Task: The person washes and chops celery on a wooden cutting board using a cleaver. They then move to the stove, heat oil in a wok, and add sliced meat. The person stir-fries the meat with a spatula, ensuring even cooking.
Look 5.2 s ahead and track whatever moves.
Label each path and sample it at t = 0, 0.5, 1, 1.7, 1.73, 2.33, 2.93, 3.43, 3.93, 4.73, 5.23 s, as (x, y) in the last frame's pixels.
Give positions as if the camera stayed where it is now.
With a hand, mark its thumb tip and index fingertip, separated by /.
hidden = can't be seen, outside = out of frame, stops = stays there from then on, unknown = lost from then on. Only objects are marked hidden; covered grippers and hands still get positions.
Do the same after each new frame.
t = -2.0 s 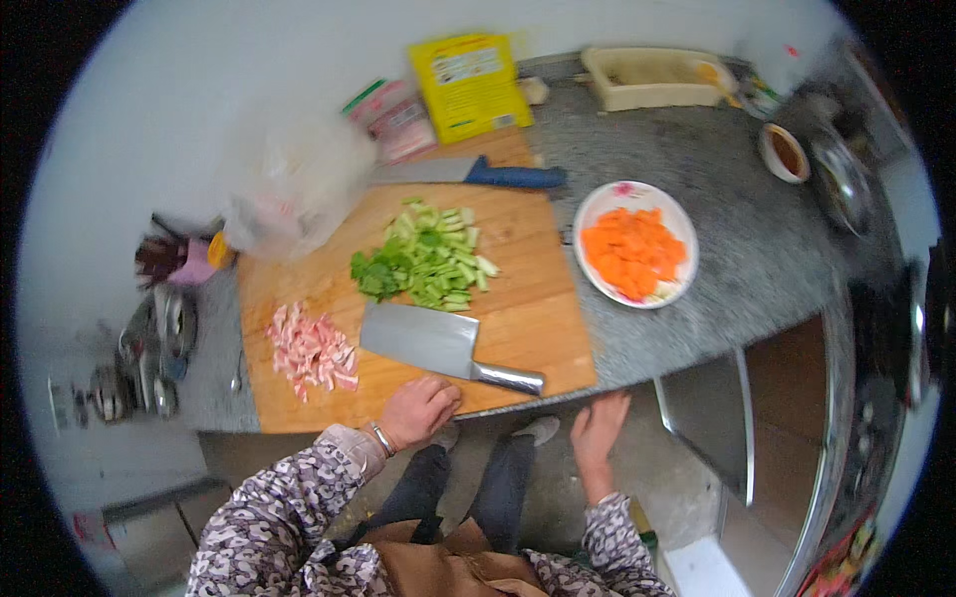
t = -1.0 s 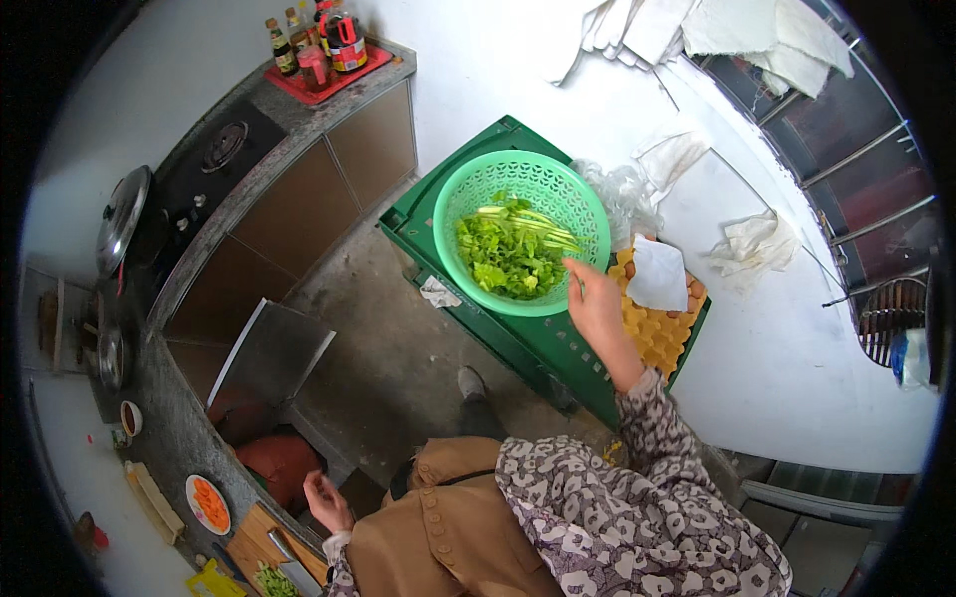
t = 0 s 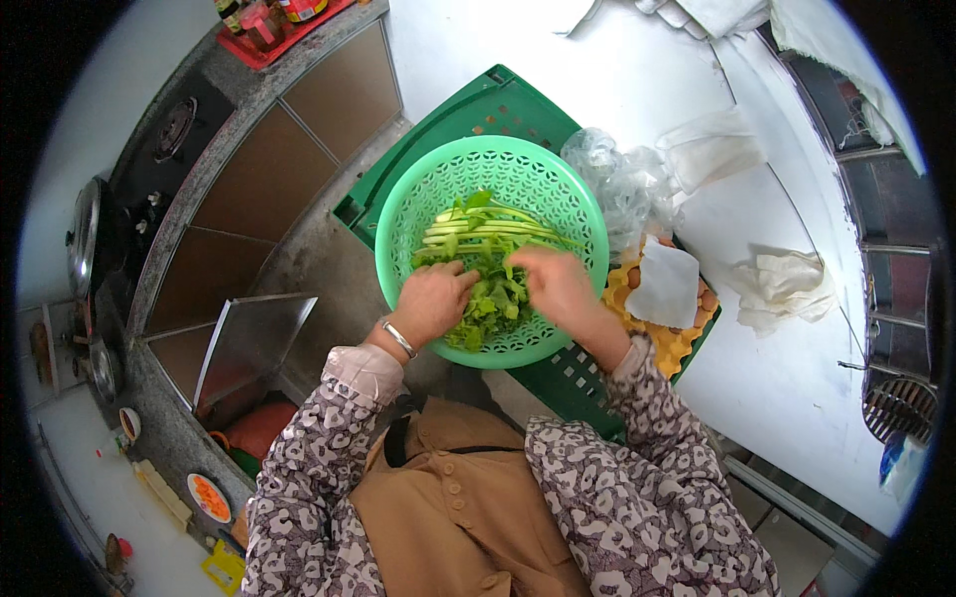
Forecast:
thick celery stalks: (481, 227) (479, 224) (510, 218) (496, 211) (495, 209) (486, 226) (470, 249) (446, 349) (450, 348) (441, 366) (437, 370)
thin celery stalks: hidden hidden hidden hidden hidden (494, 246) (494, 246) (494, 246) (494, 246) (463, 225) (456, 213)
left hand: (469, 290)/(475, 278) (462, 299)/(472, 285) (479, 293)/(487, 270) (469, 198)/(474, 200) (468, 195)/(473, 199) (442, 213)/(452, 220) (420, 233)/(437, 221) (412, 330)/(416, 292) (404, 333)/(409, 323) (394, 350)/(400, 337) (393, 356)/(399, 345)
right hand: (531, 278)/(511, 262) (540, 241)/(532, 219) (557, 239)/(563, 244) (550, 255)/(541, 265) (548, 255)/(539, 264) (556, 205)/(559, 217) (551, 256)/(532, 239) (526, 370)/(497, 350) (529, 323)/(518, 308) (512, 243)/(512, 233) (478, 228)/(484, 216)

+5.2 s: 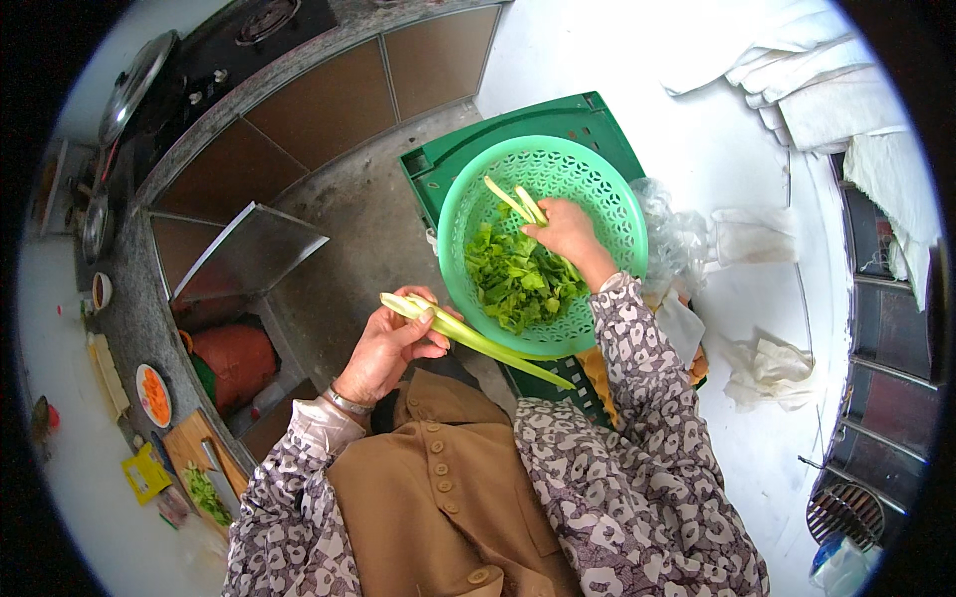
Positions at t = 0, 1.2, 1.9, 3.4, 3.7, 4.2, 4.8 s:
thick celery stalks: (471, 336) (467, 337) (389, 350) (270, 581) (259, 526) (251, 525) (222, 531)
thin celery stalks: (518, 204) (560, 214) (513, 245) hidden hidden hidden hidden
steel cleaver: (221, 481) (221, 481) (221, 481) (214, 478) (225, 483) (267, 491) (203, 466)
left hand: (430, 309)/(435, 301) (424, 309)/(432, 300) (341, 341)/(351, 306) (295, 588)/(301, 578) (284, 537)/(294, 531) (279, 536)/(290, 530) (236, 539)/(240, 546)
right hand: (529, 226)/(537, 218) (563, 197)/(564, 188) (393, 339)/(388, 363) (187, 500)/(186, 489) (179, 496)/(176, 479) (219, 499)/(214, 487) (173, 490)/(176, 481)

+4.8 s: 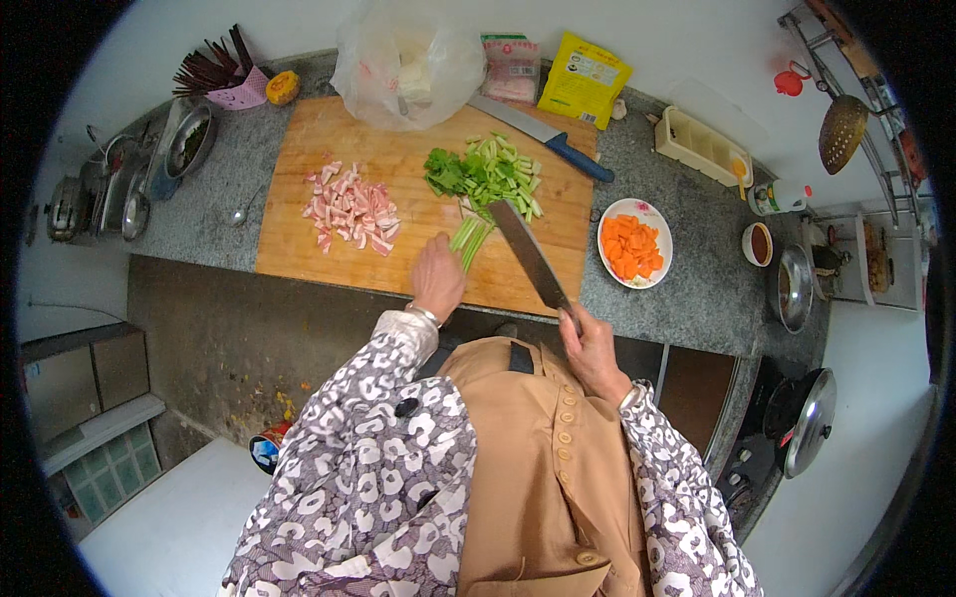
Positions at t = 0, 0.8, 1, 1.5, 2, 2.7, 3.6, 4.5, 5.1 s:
thick celery stalks: (469, 239) (466, 251) (468, 249) (467, 258) (468, 256) (463, 262) (458, 259) (457, 262) (477, 229)
steel cleaver: (529, 254) (505, 263) (499, 255) (491, 257) (478, 259) (482, 260) (485, 254) (475, 256) (454, 255)
left hand: (457, 255)/(443, 242) (464, 272)/(453, 250) (464, 274)/(456, 252) (464, 275)/(455, 246) (462, 276)/(457, 253) (459, 279)/(451, 253) (460, 278)/(448, 250) (455, 280)/(441, 262) (453, 280)/(447, 263)
right hand: (561, 317)/(563, 316) (544, 312)/(550, 310) (535, 311)/(542, 305) (532, 306)/(539, 300) (515, 305)/(522, 299) (522, 311)/(532, 311) (522, 305)/(529, 307) (515, 310)/(523, 310) (490, 297)/(499, 296)

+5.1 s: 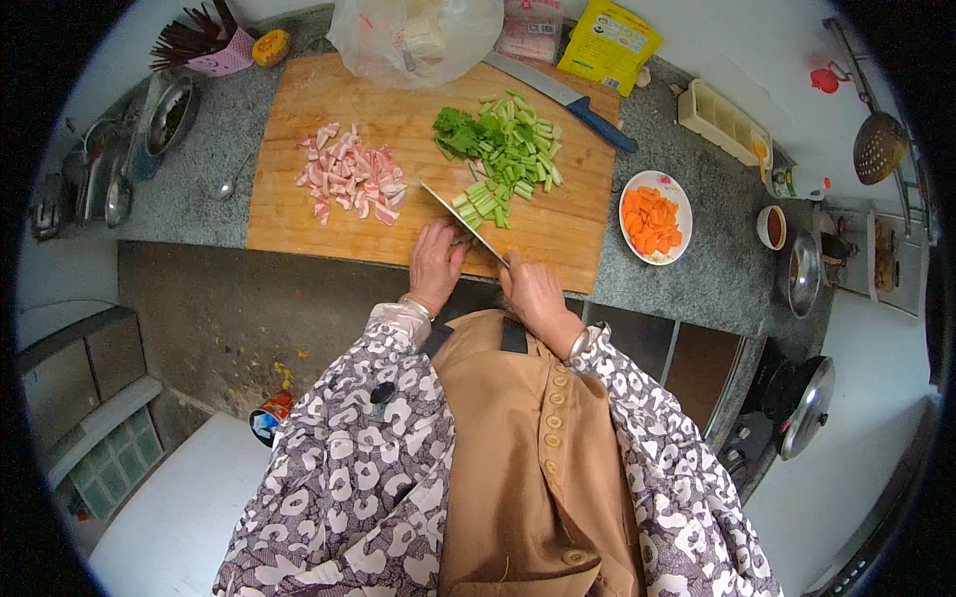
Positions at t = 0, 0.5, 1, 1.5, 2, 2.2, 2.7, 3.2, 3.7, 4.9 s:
steel cleaver: (465, 224) (479, 227) (474, 243) (537, 202) (588, 211) stops
metal-edged cabinet door: (642, 334) (642, 334) (642, 334) (642, 334) (642, 334) (642, 334) (642, 334) (643, 369) (596, 334) (650, 331)
left hand: (462, 249)/(456, 231) (454, 250)/(447, 238) (441, 252)/(434, 245) (447, 218)/(445, 205) (470, 264)/(471, 254) (454, 280)/(454, 274) (437, 300)/(441, 293) (465, 347)/(465, 340) (464, 342)/(464, 335) (556, 317)/(537, 319)
right hand: (502, 269)/(512, 267) (520, 278)/(526, 281) (519, 288)/(523, 287) (560, 267)/(560, 256) (561, 275)/(580, 249) (555, 256)/(575, 233) (633, 353)/(659, 352) (627, 396)/(629, 401) (602, 318)/(561, 309) (682, 408)/(664, 403)

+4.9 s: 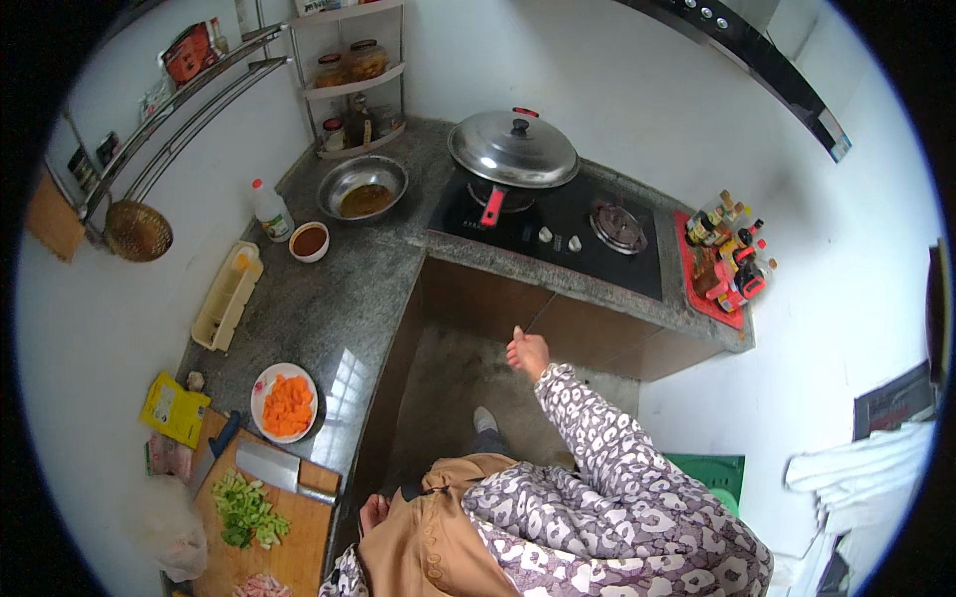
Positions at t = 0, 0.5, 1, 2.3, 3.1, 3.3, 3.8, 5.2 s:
left hand: (380, 489)/(381, 505) (431, 451)/(429, 466) (413, 468)/(411, 473) (410, 461)/(402, 461) (418, 453)/(410, 454) (420, 448)/(413, 448) (424, 251)/(420, 250) (518, 139)/(517, 129)
right hand: (515, 328)/(509, 349) (555, 250)/(566, 256) (550, 246)/(556, 251) (553, 248)/(554, 249) (550, 247)/(553, 248) (550, 248)/(553, 249) (543, 253)/(546, 253) (546, 259)/(547, 258)

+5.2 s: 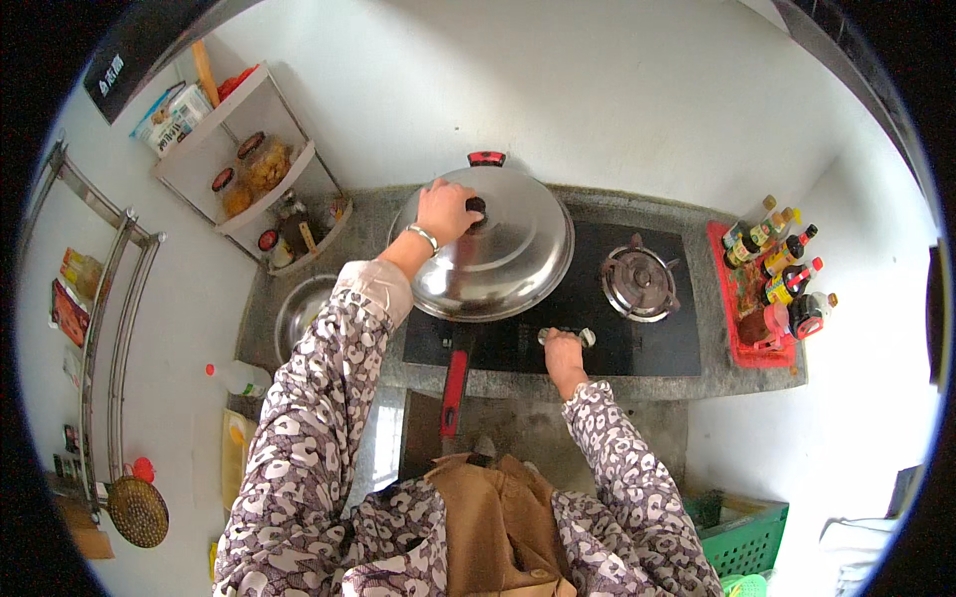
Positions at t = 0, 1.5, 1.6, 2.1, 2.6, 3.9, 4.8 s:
steel wok lid: (481, 242) (429, 244) (410, 254) (341, 351) (339, 404) (361, 365) (427, 330)
silver stove knob: (547, 336) (545, 335) (544, 335) (545, 333) (555, 354) stops
left hand: (476, 218)/(471, 201) (412, 215)/(396, 201) (387, 225)/(370, 211) (301, 336)/(281, 325) (303, 400)/(284, 391) (326, 355)/(306, 340) (400, 308)/(379, 283)
right hand: (552, 342)/(554, 340) (553, 340)/(554, 338) (554, 339)/(555, 337) (550, 338)/(553, 336) (596, 276)/(607, 290) unknown

